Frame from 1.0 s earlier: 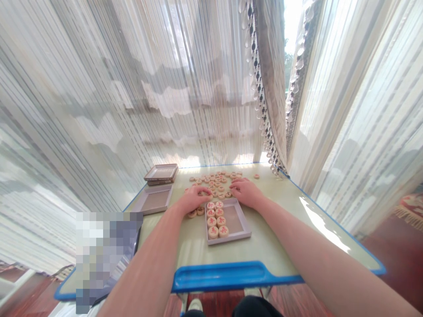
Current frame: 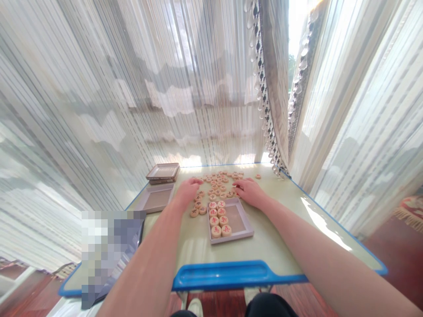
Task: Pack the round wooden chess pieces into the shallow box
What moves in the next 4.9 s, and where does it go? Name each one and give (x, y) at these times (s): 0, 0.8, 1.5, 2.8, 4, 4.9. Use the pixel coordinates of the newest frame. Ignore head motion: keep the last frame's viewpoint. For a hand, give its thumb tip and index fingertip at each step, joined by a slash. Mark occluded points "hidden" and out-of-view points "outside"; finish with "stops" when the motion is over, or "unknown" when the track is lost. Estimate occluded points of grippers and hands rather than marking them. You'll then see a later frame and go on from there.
left hand: (199, 187)/(203, 185) (200, 190)/(204, 189) (202, 188)/(206, 185) (202, 188)/(205, 187) (202, 189)/(206, 187) (210, 180)/(213, 179)
right hand: (236, 188)/(233, 186) (236, 189)/(233, 187) (253, 184)/(248, 184) (250, 195)/(249, 194) (255, 182)/(253, 186) (240, 179)/(236, 178)

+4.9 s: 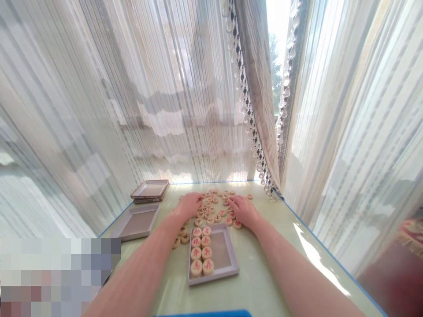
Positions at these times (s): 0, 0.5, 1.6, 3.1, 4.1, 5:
left hand: (200, 201)/(203, 199) (201, 201)/(206, 200) (198, 201)/(203, 203) (203, 202)/(204, 205) (199, 209)/(202, 208) (208, 202)/(214, 199)
right hand: (231, 201)/(228, 198) (234, 197)/(234, 191) (229, 204)/(226, 205) (231, 200)/(232, 197) (227, 220)/(226, 219) (220, 221)/(222, 221)

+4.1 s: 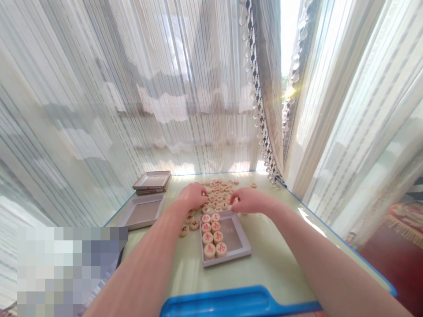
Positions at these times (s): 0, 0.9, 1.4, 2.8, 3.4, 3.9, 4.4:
shallow box with chess pieces: (225, 237) (218, 231) stops
left hand: (204, 197)/(206, 197) (214, 190)/(220, 187) (218, 191)/(221, 189) (219, 201)/(220, 205) (217, 201)/(221, 204) (212, 191)/(216, 193) (212, 192)/(213, 194)
right hand: (234, 206)/(232, 206) (226, 208)/(228, 207) (222, 198)/(218, 189) (231, 217)/(225, 216) (230, 216)/(225, 212) (239, 194)/(235, 193) (248, 189)/(244, 188)

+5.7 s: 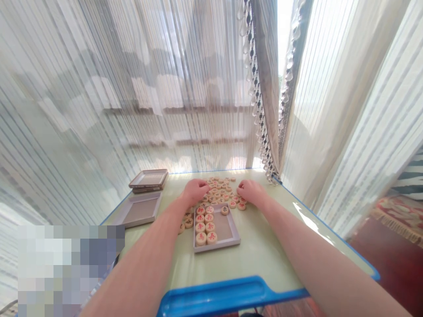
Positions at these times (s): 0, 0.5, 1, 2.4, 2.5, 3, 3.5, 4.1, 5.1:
round wooden chess piece: hidden hidden (225, 208) (226, 214) (226, 215) (225, 217) (228, 225) stops
left hand: (208, 188)/(208, 192) (206, 188)/(205, 192) (206, 189)/(206, 193) (206, 191)/(207, 194) (206, 191)/(207, 195) (206, 191)/(207, 195) (205, 191)/(209, 192) (205, 192)/(211, 193) (193, 173)/(199, 176)
right hand: (241, 190)/(239, 190) (229, 192)/(227, 183) (220, 215)/(220, 213) (226, 227)/(223, 220) (227, 227)/(223, 219) (231, 223)/(225, 217) (232, 189)/(229, 191) (222, 203)/(215, 205) (237, 191)/(231, 187)

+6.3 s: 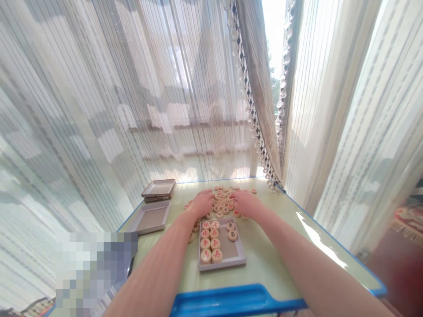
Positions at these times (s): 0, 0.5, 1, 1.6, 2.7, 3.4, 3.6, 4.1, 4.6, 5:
round wooden chess piece: hidden hidden hidden hidden hidden hidden hidden hidden (231, 210) (232, 224)
right hand: (234, 200)/(229, 199) (233, 203)/(228, 203) (246, 201)/(241, 197) (239, 202)/(234, 200) (229, 203)/(230, 205) (229, 201)/(227, 199) (226, 204)/(221, 202) (224, 201)/(222, 195) (230, 213)/(232, 213) (232, 229)/(233, 226)

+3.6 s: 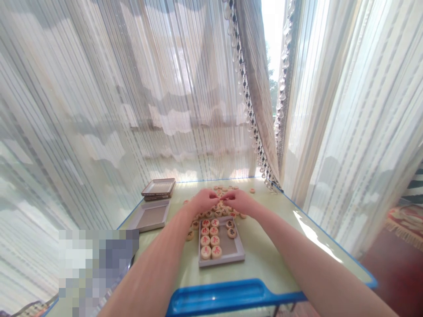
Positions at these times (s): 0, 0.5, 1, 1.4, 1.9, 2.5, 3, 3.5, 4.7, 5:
round wooden chess piece: hidden hidden (230, 208) (231, 221) (231, 220) hidden hidden hidden hidden hidden
right hand: (226, 202)/(221, 200) (224, 200)/(222, 194) (230, 211)/(232, 211) (231, 226)/(233, 223) (231, 224)/(230, 223) (233, 234)/(226, 221) (234, 235)/(228, 223) (236, 237)/(229, 224) (219, 221)/(217, 223) (221, 216)/(216, 213)

